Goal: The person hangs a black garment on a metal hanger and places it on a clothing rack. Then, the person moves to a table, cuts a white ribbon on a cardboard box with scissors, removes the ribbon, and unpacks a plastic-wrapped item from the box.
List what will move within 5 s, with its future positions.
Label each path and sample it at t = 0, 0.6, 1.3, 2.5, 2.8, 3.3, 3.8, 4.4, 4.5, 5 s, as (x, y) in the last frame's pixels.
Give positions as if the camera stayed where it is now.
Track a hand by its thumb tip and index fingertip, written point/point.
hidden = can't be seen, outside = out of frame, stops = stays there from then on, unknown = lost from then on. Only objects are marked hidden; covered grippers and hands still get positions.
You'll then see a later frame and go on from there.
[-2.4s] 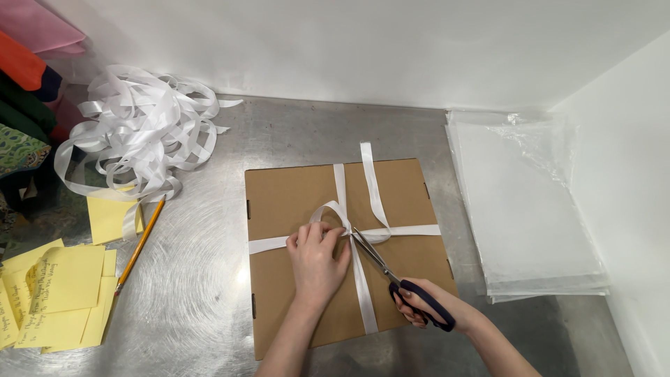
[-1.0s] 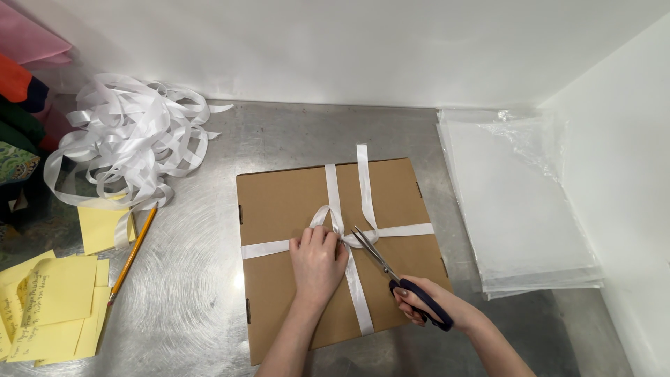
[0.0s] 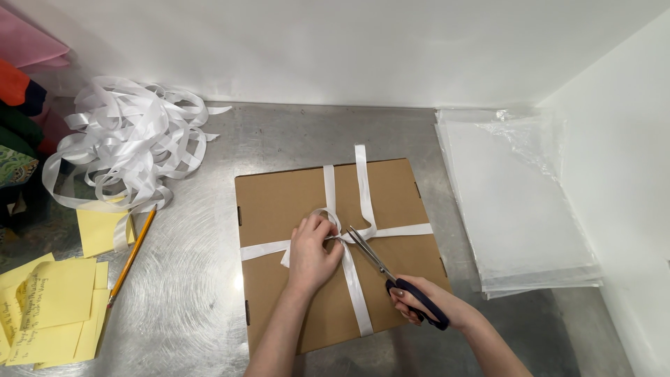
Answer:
dark-handled scissors: (394, 281) (394, 281) (395, 279) (395, 277) (395, 278) (395, 278) (393, 278) (352, 245) (308, 237) (156, 292)
left hand: (336, 241)/(335, 237) (341, 242)/(334, 238) (334, 240)/(332, 238) (342, 246)/(336, 239) (335, 236)/(331, 238) (334, 241)/(330, 238) (330, 238)/(329, 236) (335, 239)/(332, 234) (336, 235)/(332, 231) (328, 230)/(320, 228)
right hand: (390, 289)/(402, 303) (390, 290)/(402, 302) (392, 288)/(403, 301) (390, 286)/(404, 300) (392, 286)/(404, 300) (392, 286)/(404, 299) (392, 287)/(402, 300) (346, 262)/(348, 267) (293, 255)/(305, 261) (157, 306)/(178, 294)

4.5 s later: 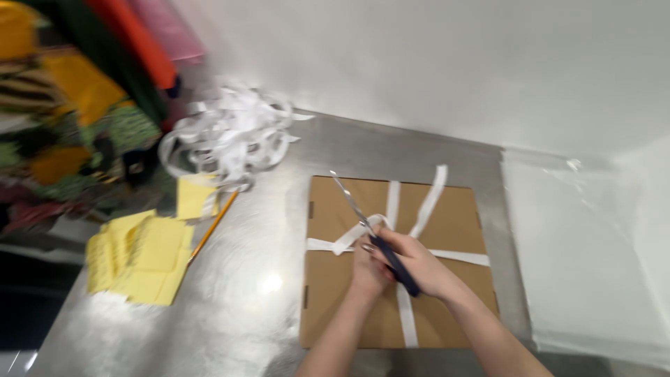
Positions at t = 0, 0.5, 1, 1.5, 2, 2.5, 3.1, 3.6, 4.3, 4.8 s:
dark-handled scissors: (376, 239) (231, 261) (234, 258) (229, 257) stops
long white ribbon: (396, 243) (401, 243) (403, 246) (404, 242) (402, 242) (410, 243) (406, 256) (397, 257) (385, 258) (381, 283)
left hand: (391, 248)/(388, 242) (386, 240)/(379, 237) (382, 230)/(375, 228) (397, 240)/(390, 240) (398, 242)/(397, 240) (403, 239)/(401, 241) (347, 184)/(352, 188) (376, 265)/(375, 246) (339, 264)/(332, 269) (350, 302)/(337, 308)
right hand: (365, 250)/(372, 259) (227, 273)/(244, 267) (236, 270)/(246, 257) (243, 265)/(250, 252) (432, 262)/(432, 246) (418, 251)/(422, 256) (419, 260)/(420, 259) (419, 265)/(427, 272) (449, 252)/(458, 263) (388, 265)/(395, 262)

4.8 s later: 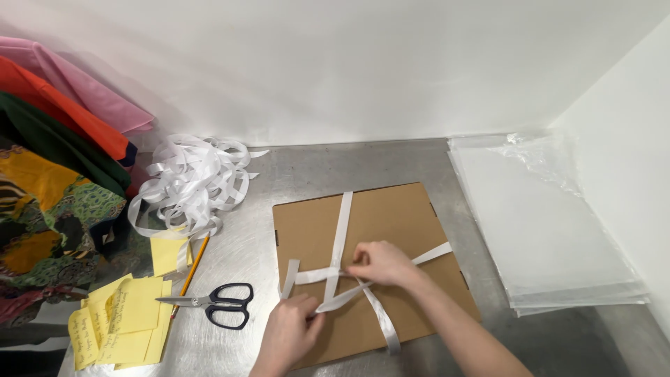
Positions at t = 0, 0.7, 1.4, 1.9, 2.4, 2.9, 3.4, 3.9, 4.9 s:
long white ribbon: (344, 288) (341, 298) (347, 308) (344, 305) (329, 318) (326, 317) (349, 318) (361, 310) (383, 345)
left hand: (319, 313)/(308, 322) (321, 327)/(312, 337) (326, 329)/(316, 340) (324, 321)/(314, 332) (324, 329)/(313, 338) (321, 337)/(310, 346) (324, 338)/(311, 345) (327, 338)/(314, 347) (305, 372)/(275, 370)
right hand: (347, 270)/(355, 266) (342, 291)/(345, 289) (356, 276)/(364, 267) (364, 346)/(376, 352) (409, 357)/(402, 362) (319, 278)/(331, 276) (351, 123)/(353, 124) (392, 304)/(383, 283) (480, 337)/(497, 335)

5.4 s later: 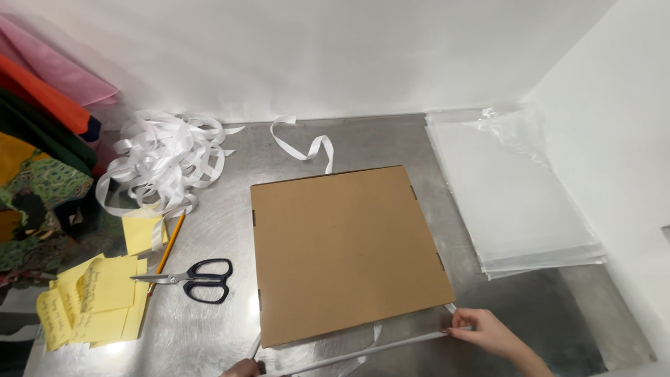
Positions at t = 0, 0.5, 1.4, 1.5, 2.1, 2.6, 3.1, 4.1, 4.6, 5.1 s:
brown cardboard box: (347, 249) (347, 249) (351, 216) (350, 209) (352, 161) (350, 145) (356, 142) (355, 206) (352, 216) (349, 217)
long white ribbon: (361, 352) (368, 360) (358, 242) stops
right hand: (448, 330)/(459, 334) (464, 311)/(457, 308) (459, 237)/(449, 223) (453, 233)/(450, 208) (417, 179)/(425, 152) (401, 166)/(406, 147) (412, 163)/(426, 140) (401, 164)/(410, 173) (384, 175)/(404, 173) (409, 204)/(412, 203)

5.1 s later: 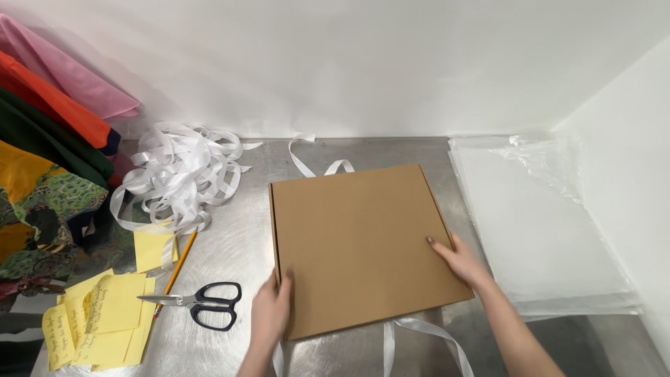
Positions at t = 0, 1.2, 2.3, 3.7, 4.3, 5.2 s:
brown cardboard box: (364, 246) (380, 214) (382, 214) (388, 206) stops
long white ribbon: (389, 335) (371, 326) (301, 368) (218, 367) (216, 352) (151, 369)
left hand: (288, 270)/(290, 275) (300, 319)/(293, 320) (301, 345)/(264, 321) (179, 353)/(172, 353) (302, 283)/(302, 283) outside
right hand: (430, 239)/(432, 236) (375, 296)/(400, 253) (345, 290)/(346, 254) (350, 268)/(354, 231) stops

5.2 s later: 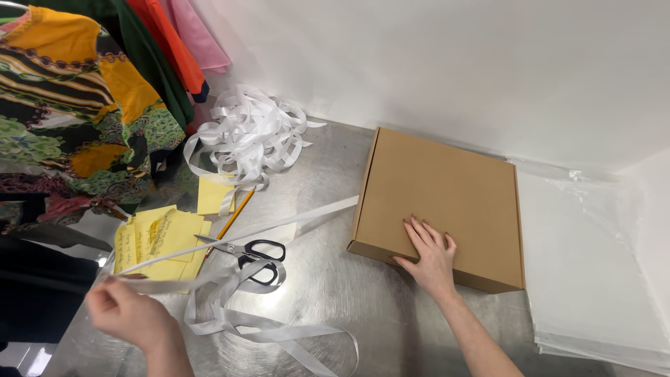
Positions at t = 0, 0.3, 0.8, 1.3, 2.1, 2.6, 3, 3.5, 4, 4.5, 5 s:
long white ribbon: (225, 293) (237, 293) (235, 289) (230, 293) (241, 304) (235, 311) (234, 290) (234, 248) (253, 110) (254, 138) (254, 138)
left hand: (115, 284)/(129, 286) (229, 243)/(196, 245) (302, 229)/(296, 227) (309, 239)/(299, 238) (261, 314)/(255, 319) (251, 330)/(250, 332) (223, 305)/(216, 296) (217, 237)/(214, 244) (281, 142)/(225, 117) (375, 223)/(354, 221) (367, 235)/(357, 236)
right hand: (395, 258)/(406, 223) (394, 259)/(406, 224) (395, 259)/(405, 223) (395, 259)/(404, 223) (393, 258)/(404, 223) (392, 258)/(403, 224) (392, 258)/(403, 224) (391, 259)/(404, 224) (395, 262)/(406, 226) (515, 280)/(548, 283) (512, 286)/(509, 287)

